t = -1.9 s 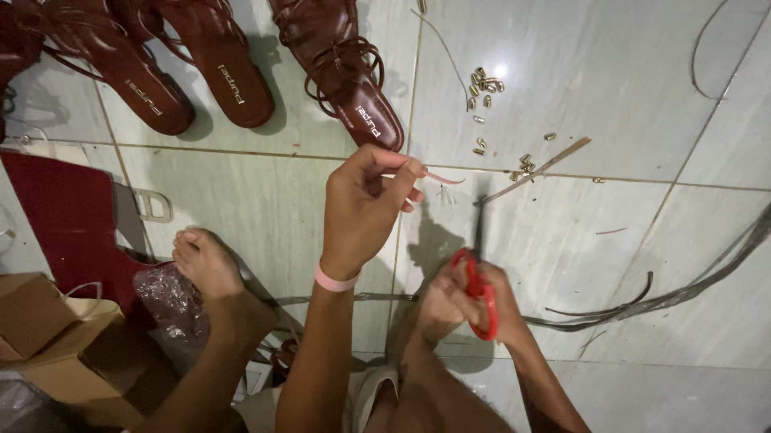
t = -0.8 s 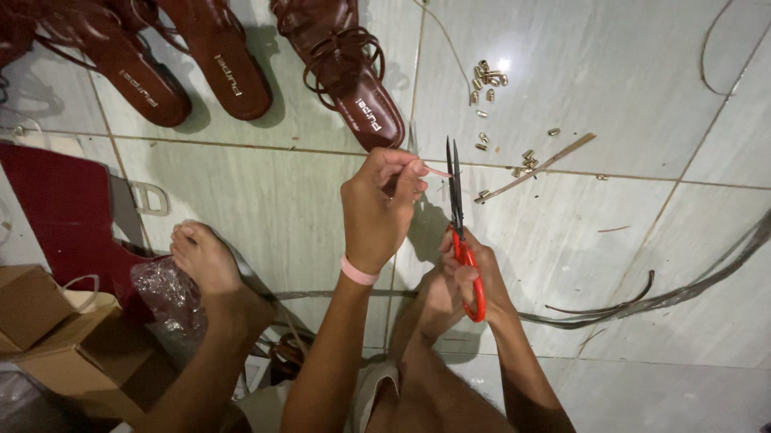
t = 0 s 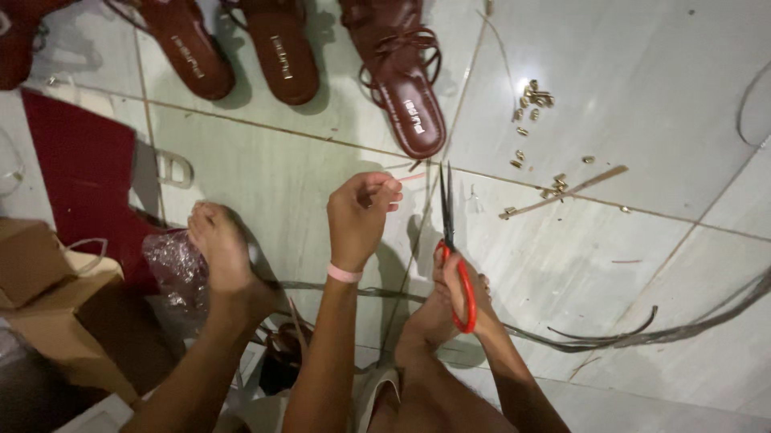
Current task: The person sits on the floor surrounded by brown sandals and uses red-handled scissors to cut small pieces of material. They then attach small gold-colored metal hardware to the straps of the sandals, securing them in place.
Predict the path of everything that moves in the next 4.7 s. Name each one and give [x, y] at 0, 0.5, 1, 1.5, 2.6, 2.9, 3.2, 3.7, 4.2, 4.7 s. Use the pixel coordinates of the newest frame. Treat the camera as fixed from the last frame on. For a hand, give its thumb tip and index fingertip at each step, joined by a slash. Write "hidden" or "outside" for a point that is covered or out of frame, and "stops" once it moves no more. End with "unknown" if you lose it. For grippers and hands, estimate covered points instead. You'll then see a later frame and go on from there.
red-handled scissors: [451, 250] [405, 244] [415, 242] [414, 240] [412, 242] [412, 242] [412, 243] [413, 240] [427, 229] [412, 200]
thin pinkish strip: [407, 179] [364, 200] [367, 198] [366, 198] [376, 191] [377, 192] [378, 193] [378, 195] [368, 169] [476, 18]
left hand: [394, 183]/[392, 182] [350, 198]/[349, 201] [355, 200]/[351, 204] [352, 200]/[351, 203] [365, 201]/[368, 197] [366, 201]/[369, 197] [365, 200]/[368, 197] [370, 197]/[376, 195] [362, 168]/[366, 168] [465, 48]/[450, 48]
right hand: [449, 254]/[437, 263] [401, 257]/[400, 258] [402, 257]/[406, 263] [398, 254]/[405, 264] [402, 252]/[400, 263] [402, 252]/[400, 263] [401, 252]/[398, 259] [402, 256]/[405, 264] [417, 258]/[440, 226] [501, 52]/[513, 14]

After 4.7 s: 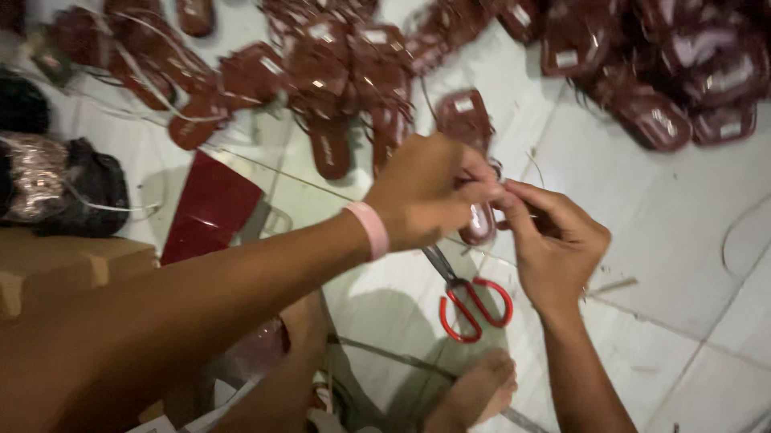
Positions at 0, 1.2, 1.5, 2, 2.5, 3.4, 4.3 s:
thin pinkish strip: [500, 184] [371, 227] [381, 226] [367, 222] [368, 225] [367, 220] [375, 232]
left hand: [498, 194]/[491, 193] [348, 224]/[365, 223] [366, 225]/[372, 214] [351, 213]/[354, 207] [346, 216]/[351, 211] [353, 219]/[355, 210] [362, 232]/[368, 229]
right hand: [510, 194]/[514, 182] [385, 233]/[386, 231] [395, 233]/[399, 227] [384, 232]/[377, 224] [384, 232]/[379, 230] [380, 230]/[378, 220] [384, 239]/[388, 232]

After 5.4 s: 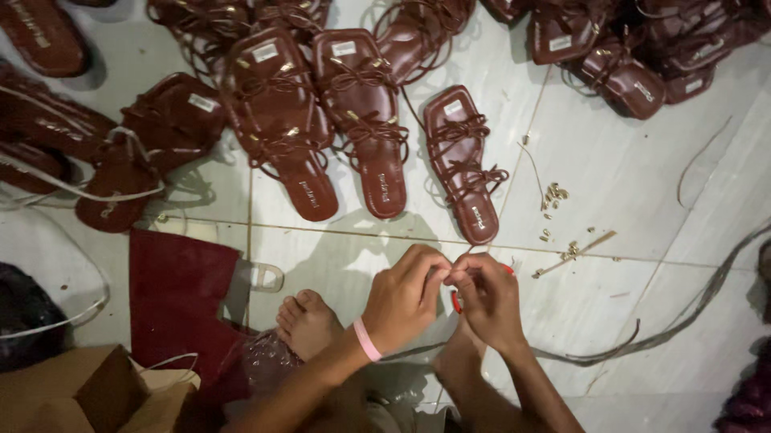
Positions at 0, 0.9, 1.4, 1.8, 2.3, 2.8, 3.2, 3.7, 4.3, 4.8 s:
red-handled scissors: [463, 292] [463, 292] [463, 292] [452, 261] [441, 269] [478, 287] [509, 247] [492, 240] [504, 238] [501, 240]
brown strappy sandal: [461, 165] [453, 157] [456, 143] [451, 158] [459, 161] [467, 152] [464, 161] [461, 160] [465, 163] [470, 172]
left hand: [442, 273]/[442, 266] [459, 173]/[493, 159] [475, 170]/[500, 154] [451, 192]/[492, 179] [461, 192]/[492, 187] [495, 188]/[507, 166] [482, 191]/[507, 175] [476, 199]/[510, 178] [479, 192]/[499, 185] [484, 198]/[492, 189]
right hand: [457, 273]/[457, 271] [513, 164]/[511, 162] [507, 163]/[513, 158] [477, 257]/[486, 240] [475, 291]/[470, 264] [497, 300]/[499, 285] [523, 252]/[499, 263] [505, 247]/[495, 264] [518, 243]/[509, 257] [512, 245]/[502, 261]

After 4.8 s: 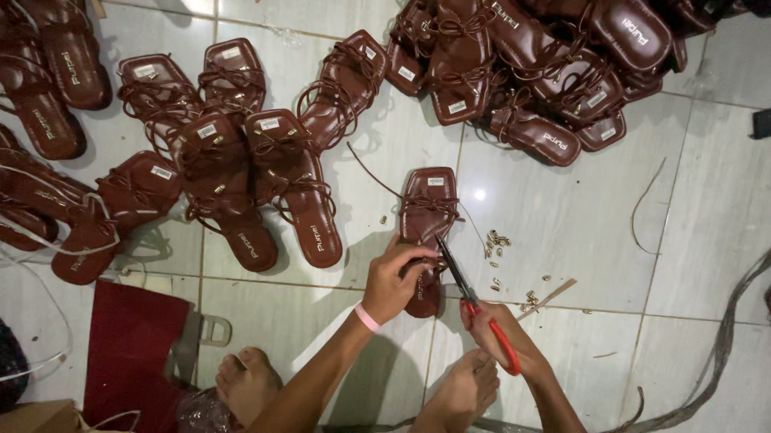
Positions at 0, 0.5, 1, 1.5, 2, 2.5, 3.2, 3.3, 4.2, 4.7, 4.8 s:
red-handled scissors: [473, 303] [472, 305] [474, 306] [494, 307] [499, 297] [496, 295] [509, 299] [505, 312] [458, 333] stops
brown strappy sandal: [425, 238] [426, 240] [426, 240] [426, 241] [421, 248] [421, 249] [423, 249] [415, 248] [381, 260] [323, 224] [310, 208]
left hand: [425, 263]/[431, 254] [427, 263]/[434, 255] [426, 263]/[435, 255] [434, 283]/[437, 264] [412, 285]/[430, 277] [418, 285]/[431, 279] [415, 283]/[428, 272] [407, 275]/[416, 262] [380, 302]/[394, 287] [317, 276]/[326, 264] [308, 263]/[313, 253]
right hand: [471, 307]/[465, 325] [472, 307]/[467, 321] [472, 309]/[470, 321] [490, 316]/[487, 330] [496, 311]/[507, 314] [496, 309]/[509, 315] [512, 313]/[524, 323] [502, 326]/[510, 332] [465, 243]/[482, 236] [450, 196]/[458, 190] [462, 202]/[468, 196]

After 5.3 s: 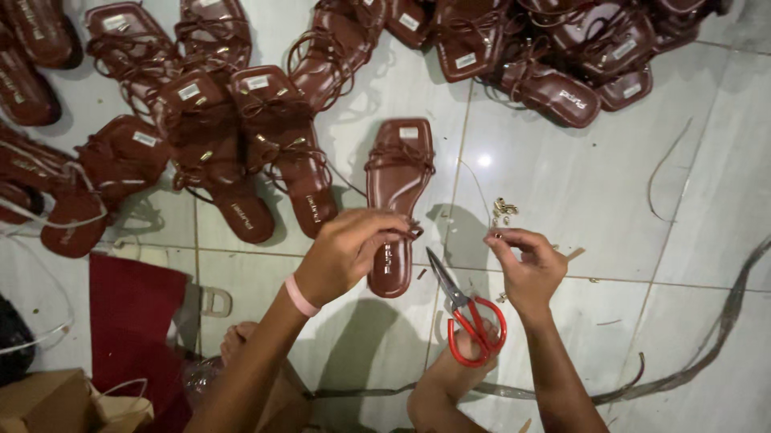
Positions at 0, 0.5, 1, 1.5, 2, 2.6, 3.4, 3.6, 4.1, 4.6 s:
red-handled scissors: [461, 304] [461, 304] [461, 304] [461, 304] [461, 304] [463, 305] [479, 308] [458, 310] [452, 310] [448, 309]
small gold metal cap: [494, 235] [464, 267] [424, 267] [422, 265] [451, 271] [441, 254] [440, 254] hidden hidden hidden
left hand: [389, 237]/[400, 224] [466, 280]/[461, 255] [423, 273]/[421, 264] [419, 273]/[421, 264] [446, 274]/[447, 267] [439, 257]/[442, 256] [439, 257]/[444, 255] [439, 257]/[442, 256] [431, 261]/[432, 263] [430, 254]/[430, 255]
right hand: [494, 237]/[504, 232] [467, 272]/[476, 265] [456, 241]/[467, 226] [444, 228]/[446, 222] [459, 274]/[459, 270] [457, 336]/[479, 314] [475, 330]/[470, 309] [450, 335]/[453, 322] [444, 334]/[451, 327] [444, 324]/[443, 324]

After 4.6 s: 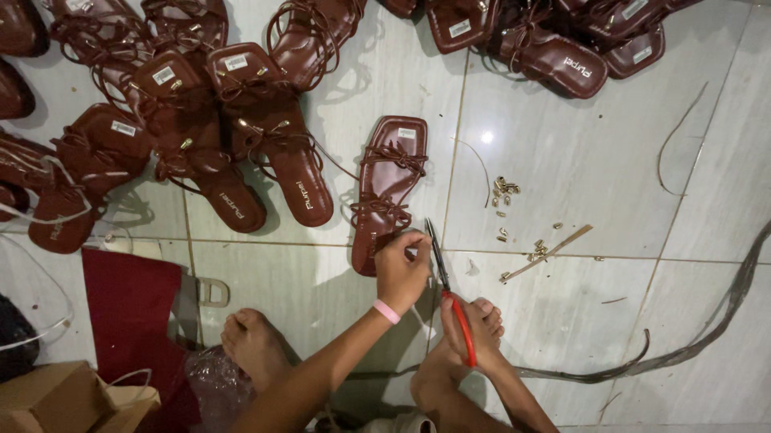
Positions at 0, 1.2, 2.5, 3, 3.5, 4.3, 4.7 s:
red-handled scissors: [447, 293] [437, 261] stops
brown strappy sandal: [387, 194] [387, 194] [381, 201] stops
small gold metal cap: hidden [502, 186] [431, 220] [417, 229] [408, 231] [408, 223] [403, 223]
left hand: [428, 239]/[429, 239] [422, 253]/[421, 240] [394, 225]/[380, 225] [399, 244]/[402, 230] [402, 240]/[404, 230] [395, 229]/[398, 227] [396, 226]/[396, 224]
right hand: [444, 308]/[443, 308] [508, 196]/[512, 194] [438, 225]/[440, 209] [427, 231]/[423, 221] [415, 232]/[416, 224] [424, 228]/[420, 217] [433, 262]/[433, 249]

